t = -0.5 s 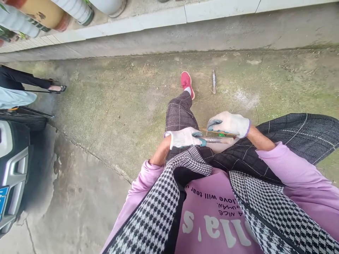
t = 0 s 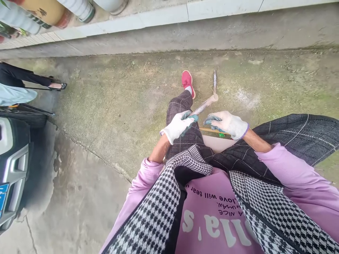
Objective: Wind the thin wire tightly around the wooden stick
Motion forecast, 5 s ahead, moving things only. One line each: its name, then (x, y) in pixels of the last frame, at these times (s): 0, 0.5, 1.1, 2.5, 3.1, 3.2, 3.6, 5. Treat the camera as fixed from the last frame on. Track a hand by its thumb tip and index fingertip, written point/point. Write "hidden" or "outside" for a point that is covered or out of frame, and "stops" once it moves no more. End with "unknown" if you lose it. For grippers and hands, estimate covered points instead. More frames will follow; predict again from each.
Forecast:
wooden stick with wire coil: (199, 111) (200, 111) (201, 112) (201, 79) (198, 81) (196, 82) (193, 88) (180, 96)
thin silver wire: (201, 115) (209, 132) (202, 115) (222, 52) (224, 55) (222, 58) (216, 73) (198, 94)
short stick spool of wire: (215, 80) (215, 80) (215, 80) hidden (213, 101) (214, 101) (208, 110) (230, 80)
right hand: (208, 122)/(203, 125) (212, 126)/(211, 130) (207, 120)/(203, 123) (251, 49)/(238, 49) (247, 55)/(242, 57) (244, 60)/(242, 64) (235, 86)/(233, 89) (212, 106)/(210, 109)

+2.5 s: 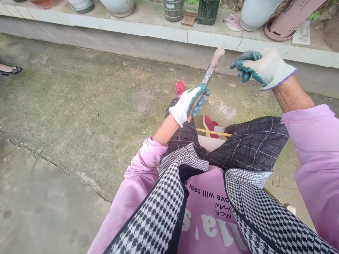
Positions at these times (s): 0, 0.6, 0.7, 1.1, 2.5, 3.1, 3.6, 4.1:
wooden stick with wire coil: (206, 83) (205, 83) (203, 84) (200, 88) (186, 95) (206, 126) hidden hidden
thin silver wire: (219, 68) (222, 70) (221, 71) (217, 80) (200, 96) (206, 119) (197, 113) (203, 125)
short stick spool of wire: hidden (207, 107) (208, 107) (202, 115) (218, 93) stops
left hand: (209, 77)/(207, 93) (207, 79)/(206, 94) (204, 80)/(205, 95) (204, 80)/(203, 97) (192, 95)/(191, 102) (203, 130)/(199, 131) unknown
right hand: (238, 70)/(231, 68) (237, 72)/(235, 73) (235, 76)/(235, 77) (229, 92)/(228, 94) (211, 106)/(207, 110) (208, 111)/(207, 114) (203, 118)/(200, 123) (207, 116)/(205, 120)

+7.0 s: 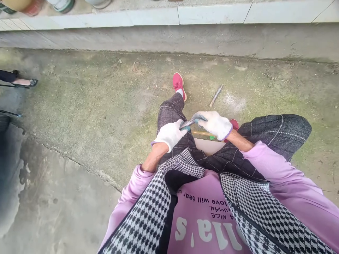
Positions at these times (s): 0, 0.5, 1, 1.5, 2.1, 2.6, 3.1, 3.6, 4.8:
wooden stick with wire coil: (186, 125) (188, 109) (185, 106) (186, 107) (184, 108) (181, 110) (180, 110) (171, 109) (155, 123)
thin silver wire: (189, 122) (194, 107) (193, 105) (190, 107) (187, 109) (186, 111) (188, 110) (183, 110) (173, 119)
left hand: (184, 128)/(182, 126) (188, 114)/(184, 118) (186, 110)/(185, 114) (187, 111)/(184, 115) (185, 111)/(183, 116) (184, 113)/(182, 116) (182, 113)/(179, 117) (178, 107)/(178, 114) (147, 126)/(169, 130)
right hand: (196, 122)/(191, 121) (196, 111)/(199, 111) (199, 103)/(199, 103) (195, 113)/(194, 113) (191, 116)/(191, 116) (192, 117)/(190, 118) (194, 116)/(193, 117) (193, 117)/(194, 118) (186, 125)/(183, 123)

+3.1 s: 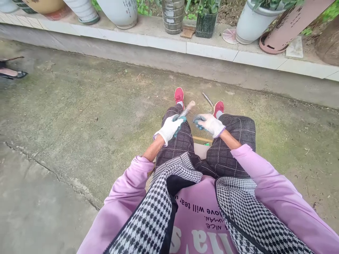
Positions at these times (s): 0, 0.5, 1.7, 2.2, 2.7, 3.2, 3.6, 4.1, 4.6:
wooden stick with wire coil: (183, 116) (178, 112) (169, 116) (169, 121) (202, 143) (195, 135) (189, 129) (184, 123) (203, 135)
thin silver wire: (189, 117) (187, 115) (180, 119) (178, 129) (201, 131) (194, 124) (200, 141) (188, 128) (201, 131)
left hand: (185, 119)/(182, 121) (185, 110)/(183, 117) (166, 115)/(178, 126) (164, 119)/(176, 133) (200, 146)/(192, 150) unknown
right hand: (194, 123)/(194, 123) (195, 121)/(195, 123) (192, 125)/(188, 124) (191, 131)/(186, 132) (201, 117)/(199, 118) (206, 135)/(202, 135) (198, 131)/(196, 133) (196, 137)/(191, 138) (202, 124)/(199, 126)

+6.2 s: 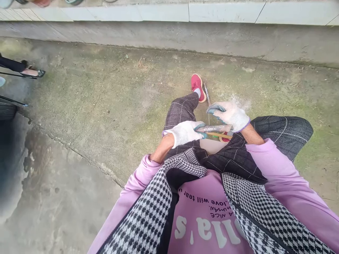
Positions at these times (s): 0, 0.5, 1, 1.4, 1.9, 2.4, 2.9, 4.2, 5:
wooden stick with wire coil: (209, 129) (192, 111) (196, 107) (197, 107) (195, 106) (196, 107) (190, 110) (191, 112) (193, 114)
thin silver wire: (209, 121) (197, 113) (201, 107) (201, 109) (199, 110) (200, 110) (199, 115) (200, 118) (201, 120)
left hand: (202, 136)/(200, 136) (190, 118)/(189, 112) (202, 115)/(197, 117) (203, 116)/(196, 118) (203, 114)/(194, 117) (203, 117)/(195, 118) (204, 110)/(195, 116) (206, 122)/(200, 121) (197, 124)/(193, 122)
right hand: (209, 112)/(206, 114) (202, 118)/(201, 120) (207, 108)/(202, 114) (204, 112)/(203, 117) (204, 120)/(198, 117) (205, 118)/(201, 117) (203, 119)/(200, 121) (206, 123)/(204, 124) (208, 124)/(205, 126)

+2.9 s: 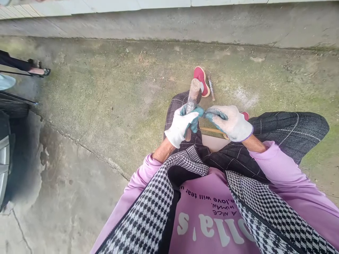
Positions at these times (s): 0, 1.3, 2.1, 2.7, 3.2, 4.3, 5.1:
wooden stick with wire coil: (191, 107) (193, 109) (195, 110) (198, 116) (194, 113) (192, 109) (191, 113)
thin silver wire: (201, 111) (203, 114) (204, 117) (203, 118) (204, 119) (202, 112) (202, 116)
left hand: (207, 107)/(197, 113) (208, 119)/(202, 118) (200, 121)/(195, 119) (206, 123)/(201, 119) (211, 119)/(200, 123) (210, 107)/(198, 117) (209, 109)/(196, 117)
right hand: (205, 116)/(202, 118) (209, 120)/(206, 121) (211, 121)/(208, 123) (210, 122)/(210, 126) (210, 121)/(206, 123) (208, 120)/(199, 108) (205, 122)/(201, 120)

